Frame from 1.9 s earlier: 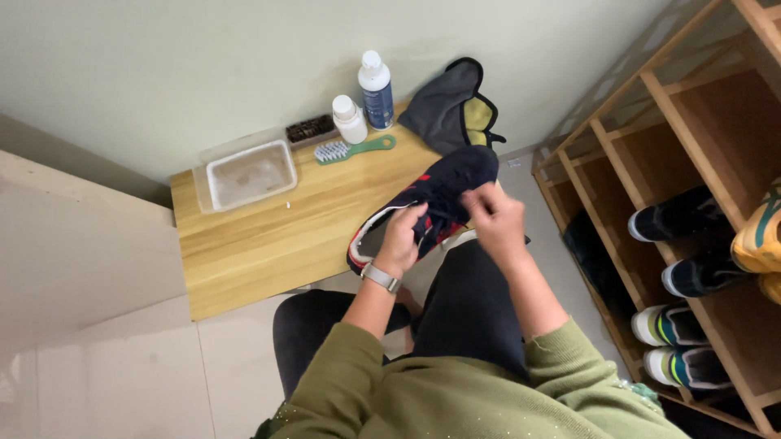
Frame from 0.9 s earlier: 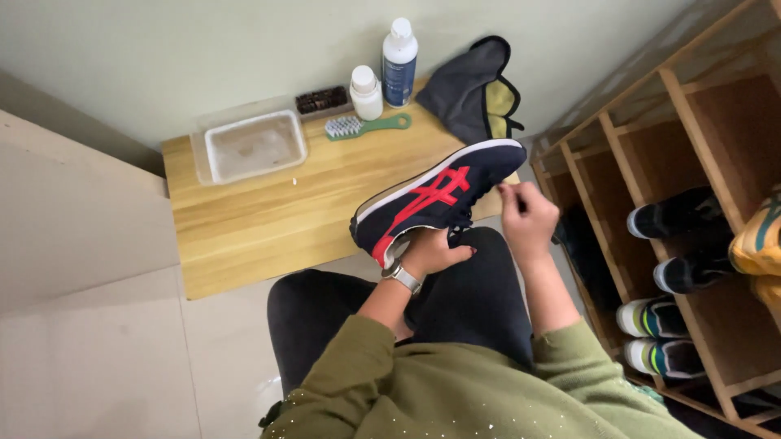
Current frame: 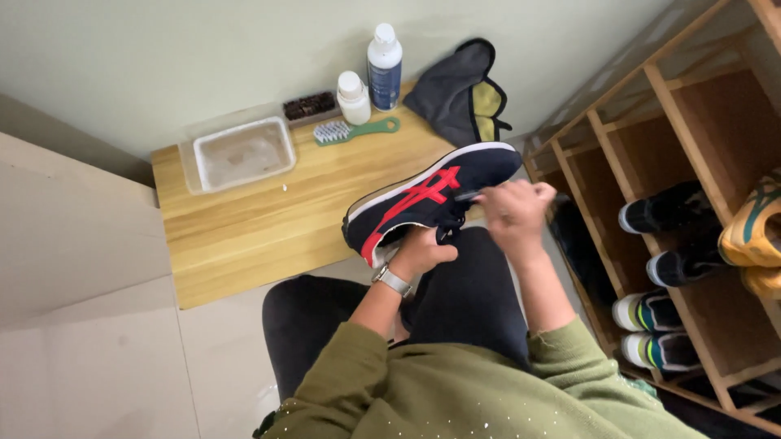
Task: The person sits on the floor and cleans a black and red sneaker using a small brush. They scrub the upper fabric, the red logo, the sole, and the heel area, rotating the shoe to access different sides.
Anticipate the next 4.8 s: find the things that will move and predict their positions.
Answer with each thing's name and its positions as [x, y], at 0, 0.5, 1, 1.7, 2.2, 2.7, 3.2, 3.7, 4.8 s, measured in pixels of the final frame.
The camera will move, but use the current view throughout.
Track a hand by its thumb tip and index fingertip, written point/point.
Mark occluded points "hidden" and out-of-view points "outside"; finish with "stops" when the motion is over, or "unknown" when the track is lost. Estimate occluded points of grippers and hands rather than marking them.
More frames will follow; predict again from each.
black and red sneaker: [427, 196] [424, 198] [391, 194] [387, 173] [394, 185] [398, 187] [422, 210] [423, 203] [430, 204]
small black brush: [506, 196] [537, 170] [297, 140] [313, 142] [306, 135] [300, 131] [529, 180] [495, 205] [511, 198]
left hand: [456, 249]/[459, 213] [454, 248]/[449, 214] [417, 211]/[414, 183] [388, 201]/[380, 172] [416, 217]/[406, 195] [418, 208]/[405, 185] [444, 236]/[452, 232] [414, 217]/[418, 209] [416, 217]/[425, 209]
right hand: [478, 193]/[480, 197] [528, 167]/[523, 173] [302, 143]/[291, 137] [294, 143]/[293, 146] [308, 133]/[307, 135] [305, 133]/[302, 130] [526, 178]/[521, 170] [460, 200]/[463, 204] [467, 203]/[468, 210]

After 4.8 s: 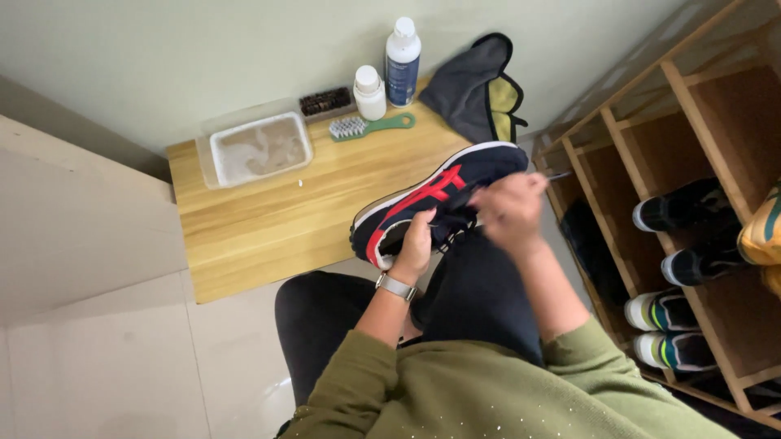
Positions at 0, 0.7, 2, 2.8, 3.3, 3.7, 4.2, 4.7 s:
small black brush: [519, 188] [497, 202] [523, 195] [541, 181] [547, 179] [529, 188] [540, 186] [536, 191]
left hand: [423, 210]/[431, 203] [419, 204]/[435, 200] [431, 205]/[441, 199] [439, 204]/[444, 198] [439, 207]/[445, 196] [442, 199]/[446, 182] [442, 195]/[443, 177] [433, 197]/[438, 185]
right hand: [475, 193]/[476, 201] [452, 208]/[456, 217] [490, 193]/[486, 196] [510, 168]/[510, 175] [525, 162]/[521, 171] [504, 174]/[504, 181] [517, 166]/[515, 175] [513, 176]/[512, 184]

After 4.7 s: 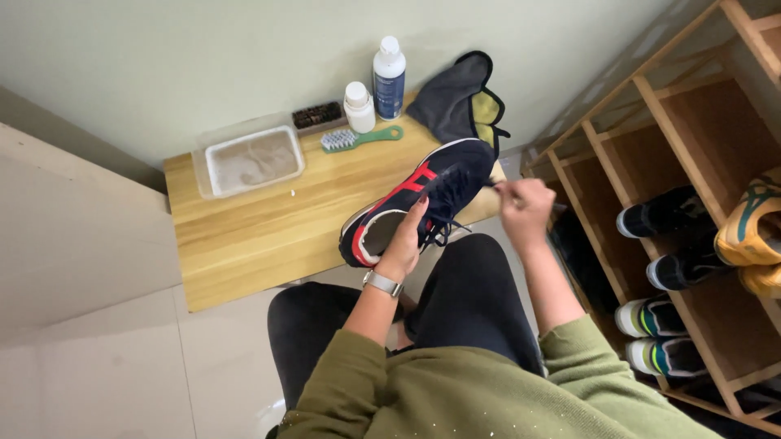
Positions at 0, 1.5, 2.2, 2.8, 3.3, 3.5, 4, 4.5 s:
black and red sneaker: [420, 199] [409, 195] [404, 199] [398, 194] [402, 197] [401, 197] [405, 193] [397, 199]
small black brush: [520, 196] [491, 210] [457, 225] [469, 221] [475, 211] [465, 219] [461, 220] [468, 165]
left hand: [422, 204]/[427, 194] [412, 184]/[415, 179] [404, 172]/[415, 173] [430, 216]/[395, 200] [395, 241]/[392, 192] [390, 238]/[391, 194] [420, 228]/[404, 219] [418, 205]/[398, 222]
right hand: [497, 182]/[496, 190] [466, 202]/[466, 210] [428, 225]/[433, 230] [445, 212]/[446, 218] [447, 204]/[452, 214] [430, 219]/[436, 225] [431, 219]/[434, 227] [461, 162]/[455, 157]

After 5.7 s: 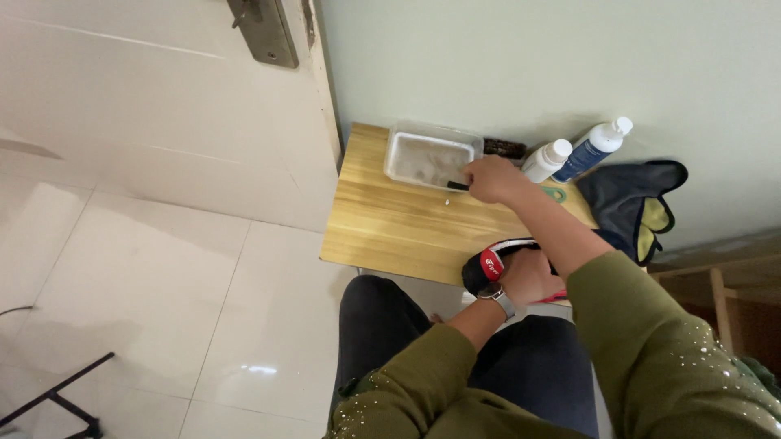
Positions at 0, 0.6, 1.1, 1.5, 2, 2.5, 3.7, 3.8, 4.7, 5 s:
black and red sneaker: [537, 259] [551, 262] [560, 270] [571, 271] [561, 262] [556, 261] [568, 262] [563, 263] [574, 266] [577, 268]
small black brush: [473, 188] [487, 184] [675, 277] [623, 317] [612, 308] [597, 307] [598, 303] [618, 303] [633, 306] [642, 304]
left hand: [576, 283]/[555, 264] [575, 285]/[547, 274] [573, 269]/[558, 269] [593, 257]/[570, 258] [576, 256]/[551, 258] [571, 252]/[548, 257] [583, 252]/[573, 260] [576, 249]/[568, 256] [597, 259]/[580, 260] [602, 260]/[582, 259]
right hand: [474, 184]/[470, 184] [489, 191]/[485, 182] [663, 275]/[671, 265] [580, 302]/[590, 307] [575, 289]/[578, 293] [565, 291]/[565, 295] [566, 290]/[566, 300] [588, 288]/[586, 291] [606, 285]/[615, 292] [602, 287]/[604, 293]

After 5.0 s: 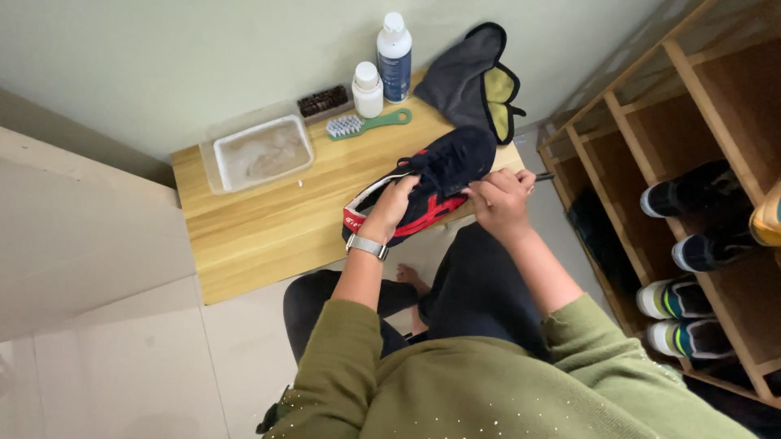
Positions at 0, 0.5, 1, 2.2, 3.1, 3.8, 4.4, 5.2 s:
small black brush: [503, 184] [512, 166] [518, 161] [543, 154] [501, 175] [519, 185] [554, 221] [527, 209]
left hand: [432, 170]/[431, 172] [435, 171]/[431, 177] [432, 167]/[426, 173] [426, 170]/[423, 178] [430, 169]/[421, 177] [430, 168]/[422, 176] [431, 171]/[427, 175] [456, 253]/[468, 234]
right hand: [462, 187]/[469, 191] [471, 179]/[482, 187] [482, 179]/[485, 181] [506, 153]/[511, 157] [480, 165]/[482, 165] [495, 170]/[493, 167] [564, 200]/[564, 203] [513, 205]/[515, 206]

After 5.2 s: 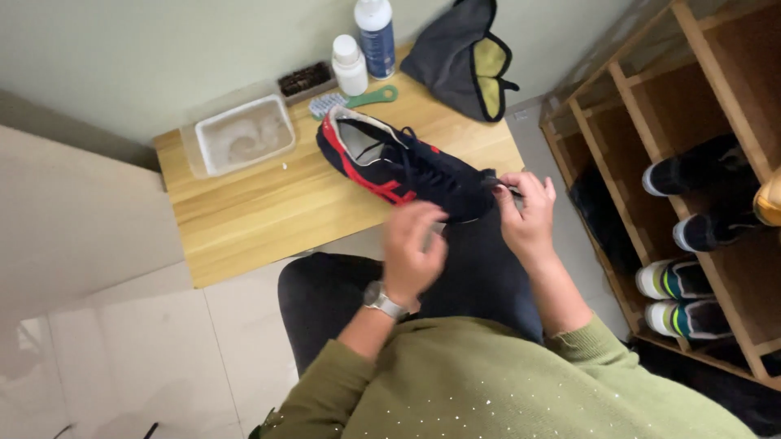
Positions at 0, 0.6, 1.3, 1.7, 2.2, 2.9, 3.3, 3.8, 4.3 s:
black and red sneaker: [408, 167] [408, 167] [388, 162] [385, 159] [384, 159] [384, 157] [381, 166] [378, 163] [377, 160]
small black brush: [510, 188] [415, 233] [383, 232] [391, 220] [388, 227] [363, 230] [349, 208] [355, 198] [352, 197]
left hand: [434, 235]/[444, 215] [400, 245]/[411, 230] [378, 236]/[386, 228] [377, 230]/[385, 225] [377, 235]/[389, 230] [353, 239]/[372, 229] [373, 208]/[358, 208] [380, 206]/[382, 204] [395, 200]/[391, 200]
right hand: [496, 184]/[498, 185] [494, 183]/[497, 164] [419, 236]/[458, 186] [419, 232]/[455, 185] [419, 230]/[453, 183] [423, 229]/[456, 179] [432, 230]/[438, 160] [424, 229]/[435, 156] [421, 226]/[433, 157]

